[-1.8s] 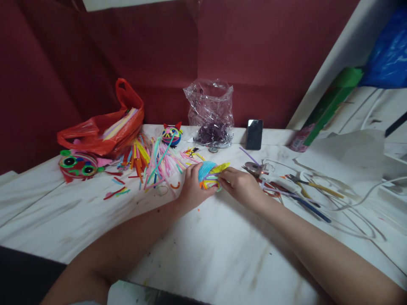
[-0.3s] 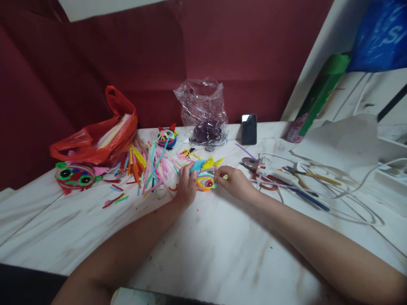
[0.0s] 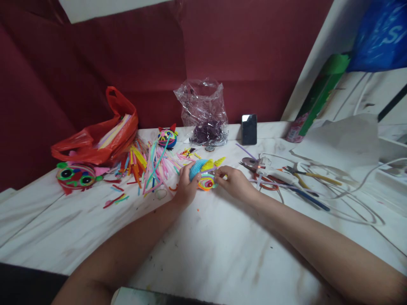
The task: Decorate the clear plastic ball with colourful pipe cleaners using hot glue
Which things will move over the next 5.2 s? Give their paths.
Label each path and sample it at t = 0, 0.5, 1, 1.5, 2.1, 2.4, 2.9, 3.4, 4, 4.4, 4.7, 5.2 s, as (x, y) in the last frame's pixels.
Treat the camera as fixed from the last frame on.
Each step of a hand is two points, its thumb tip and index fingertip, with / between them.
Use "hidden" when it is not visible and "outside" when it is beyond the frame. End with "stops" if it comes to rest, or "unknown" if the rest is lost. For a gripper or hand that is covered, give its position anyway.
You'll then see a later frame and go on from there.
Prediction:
left hand: (198, 173)/(194, 163) (199, 176)/(197, 163) (198, 176)/(197, 163) (197, 176)/(195, 163) (196, 173)/(196, 163) (197, 172)/(194, 162) (196, 171)/(193, 162) (205, 175)/(192, 164) (206, 175)/(192, 164) (206, 176)/(192, 165) (203, 174)/(192, 164) (200, 175)/(192, 164)
right hand: (218, 178)/(216, 181) (219, 177)/(219, 180) (219, 177)/(218, 180) (218, 177)/(217, 180) (218, 178)/(217, 180) (218, 177)/(216, 177) (219, 175)/(213, 177) (215, 179)/(210, 179) (215, 181)/(210, 182) (215, 181)/(207, 183) (217, 177)/(210, 177) (218, 180)/(210, 180)

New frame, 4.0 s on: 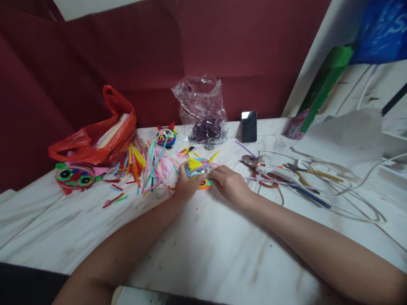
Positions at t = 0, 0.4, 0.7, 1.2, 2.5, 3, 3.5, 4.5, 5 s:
ball decorated with colourful pipe cleaners and yellow ears: (200, 173) (199, 173) (199, 174) (200, 174) (198, 174) (190, 167) (191, 173) (194, 185) (195, 184)
left hand: (205, 174)/(191, 162) (204, 175)/(191, 163) (202, 173)/(190, 163) (199, 173)/(191, 163) (206, 179)/(191, 163) (188, 162)/(182, 159) unknown
right hand: (214, 179)/(209, 181) (214, 180)/(205, 181) (215, 175)/(208, 176) (216, 178)/(208, 179) (216, 179)/(211, 181) (229, 155)/(232, 159) (225, 157)/(226, 159) (206, 186)/(203, 188) (211, 180)/(208, 184)

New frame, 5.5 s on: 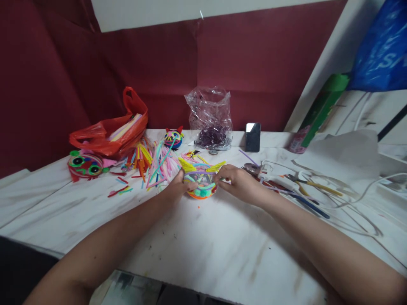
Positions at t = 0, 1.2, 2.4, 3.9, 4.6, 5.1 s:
right hand: (217, 180)/(213, 185) (215, 178)/(217, 178) (214, 181)/(219, 180) (211, 184)/(204, 184) (211, 184)/(205, 184) (210, 184)/(208, 185)

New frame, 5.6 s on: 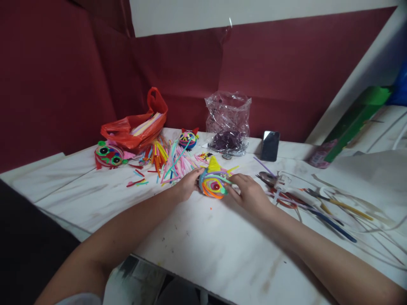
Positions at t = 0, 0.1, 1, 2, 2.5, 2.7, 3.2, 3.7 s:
white hot glue gun: (294, 192) (294, 192) (294, 192) (294, 192) (289, 188) (287, 187) (307, 167) (261, 195)
left hand: (206, 168)/(210, 172) (207, 172)/(209, 171) (209, 171)/(209, 172) (213, 175)/(209, 164) stops
right hand: (227, 185)/(226, 183) (227, 185)/(227, 182) (226, 185)/(229, 184) (222, 184)/(224, 179) (289, 191)/(291, 192) (289, 192)/(293, 192) (303, 180)/(303, 179) (259, 209)/(253, 213)

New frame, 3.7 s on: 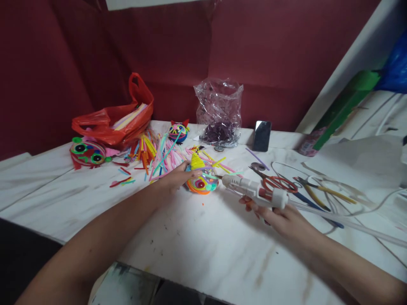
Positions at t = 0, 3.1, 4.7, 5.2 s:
white hot glue gun: (253, 190) (242, 199) hidden (243, 198)
right hand: (251, 204)/(246, 207) (243, 210)/(247, 216) unknown

